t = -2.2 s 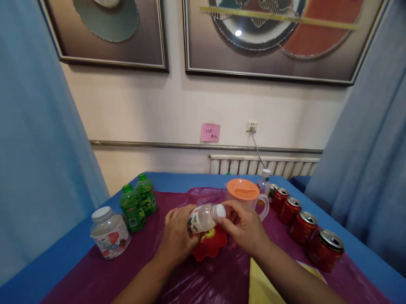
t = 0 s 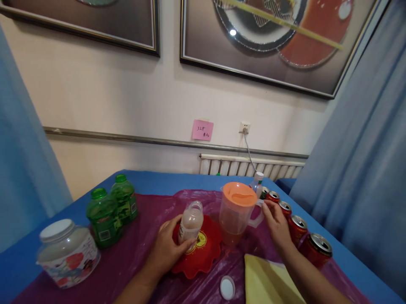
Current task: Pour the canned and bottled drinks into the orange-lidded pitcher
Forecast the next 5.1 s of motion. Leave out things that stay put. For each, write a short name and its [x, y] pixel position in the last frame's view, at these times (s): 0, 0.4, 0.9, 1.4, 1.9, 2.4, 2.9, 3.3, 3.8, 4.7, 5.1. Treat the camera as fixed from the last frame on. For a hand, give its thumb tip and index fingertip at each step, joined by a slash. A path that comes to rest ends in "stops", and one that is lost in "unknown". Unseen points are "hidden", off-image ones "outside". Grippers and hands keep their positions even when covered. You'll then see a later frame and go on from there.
orange-lidded pitcher: [237, 212] [234, 213] [233, 202] [227, 201] stops
left hand: [190, 238]/[184, 217] [190, 241]/[187, 219] [191, 243]/[186, 219] [192, 245]/[188, 222] [193, 250]/[189, 224] stops
right hand: [264, 206]/[263, 204] [254, 191]/[256, 205] [238, 166]/[251, 178] [227, 167]/[243, 174] [222, 168]/[238, 173] stops

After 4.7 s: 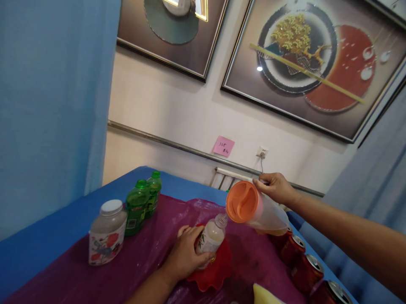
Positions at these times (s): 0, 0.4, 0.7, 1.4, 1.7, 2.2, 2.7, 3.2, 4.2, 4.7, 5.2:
left hand: [210, 256]/[209, 229] [209, 257]/[208, 229] [210, 257]/[208, 229] [209, 257]/[208, 230] [209, 258]/[208, 230] [209, 258]/[208, 230] [209, 258]/[208, 230] [209, 258]/[209, 230] [209, 258]/[209, 230] [210, 259]/[209, 231] [211, 265]/[211, 233]

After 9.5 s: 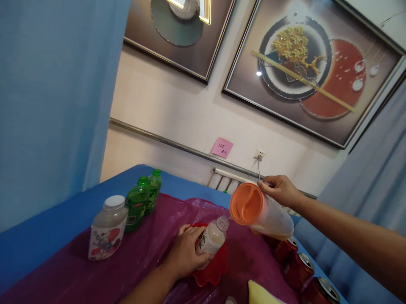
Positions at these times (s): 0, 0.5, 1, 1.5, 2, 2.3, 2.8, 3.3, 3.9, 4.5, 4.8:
clear bottle with leaf-pattern label: [213, 239] [213, 238] [213, 239] [213, 238] [212, 238] [212, 239] [212, 239] [210, 237] [206, 232] [208, 233] [209, 234]
white bottle cap: [231, 301] [231, 301] [231, 301] [231, 301] [231, 301] [231, 301] [231, 301] [231, 301] [231, 301] [234, 303] outside
orange-lidded pitcher: [261, 214] [263, 214] [262, 214] [260, 214] [258, 215] [258, 216] [257, 217] [254, 222] [255, 238] [261, 232] [261, 232]
left hand: [209, 261]/[210, 230] [209, 261]/[210, 231] [209, 260]/[210, 231] [209, 260]/[210, 231] [210, 260]/[210, 232] [210, 260]/[210, 232] [210, 261]/[210, 233] [208, 251]/[207, 228] [204, 242]/[201, 221] [206, 243]/[202, 222] [206, 245]/[204, 223]
right hand: [257, 183]/[272, 191] [258, 184]/[273, 191] [258, 184]/[272, 192] [257, 184]/[272, 192] [255, 185]/[271, 193] [254, 187]/[268, 194] [253, 188]/[268, 195] [265, 191]/[275, 205] [278, 223]/[279, 239] outside/[231, 288] outside/[226, 302]

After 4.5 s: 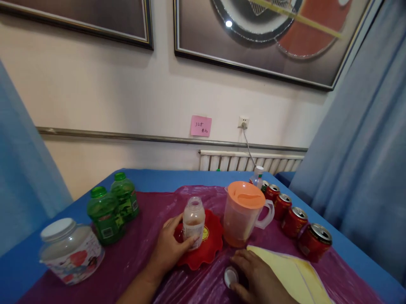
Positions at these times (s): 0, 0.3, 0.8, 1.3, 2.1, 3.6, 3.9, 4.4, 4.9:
clear bottle with leaf-pattern label: [193, 224] [195, 225] [197, 225] [195, 229] [199, 233] [198, 235] [198, 233] [198, 234] [207, 238]
white bottle cap: [231, 277] [232, 281] [223, 243] [206, 209] [212, 215] [211, 218] [209, 216] [211, 216] [218, 211]
left hand: [192, 235]/[186, 215] [192, 237]/[188, 215] [195, 239]/[191, 215] [194, 243]/[194, 217] [196, 250]/[200, 221] [199, 250]/[199, 221] [198, 249]/[197, 220] [195, 250]/[198, 222] [184, 242]/[188, 213]
right hand: [238, 290]/[227, 264] [239, 296]/[224, 277] [225, 257]/[219, 234] [204, 215]/[209, 207] [209, 223]/[219, 220] [209, 226]/[211, 211] [212, 226]/[211, 208] [210, 225]/[212, 213] [209, 222]/[213, 208]

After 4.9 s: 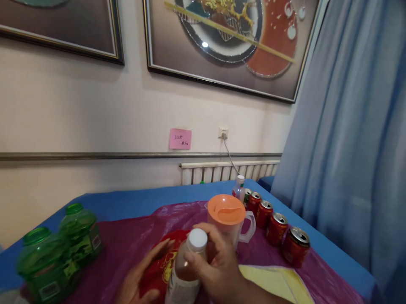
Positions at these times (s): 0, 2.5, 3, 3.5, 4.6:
clear bottle with leaf-pattern label: [186, 274] [249, 213] stops
white bottle cap: [197, 239] [250, 196] stops
clear bottle with red fruit label: outside outside outside outside [166, 259]
white bottle cap: outside outside outside [20, 279] [192, 261]
left hand: [157, 287]/[166, 244] [101, 259]/[101, 247] outside outside [161, 271]/[165, 247]

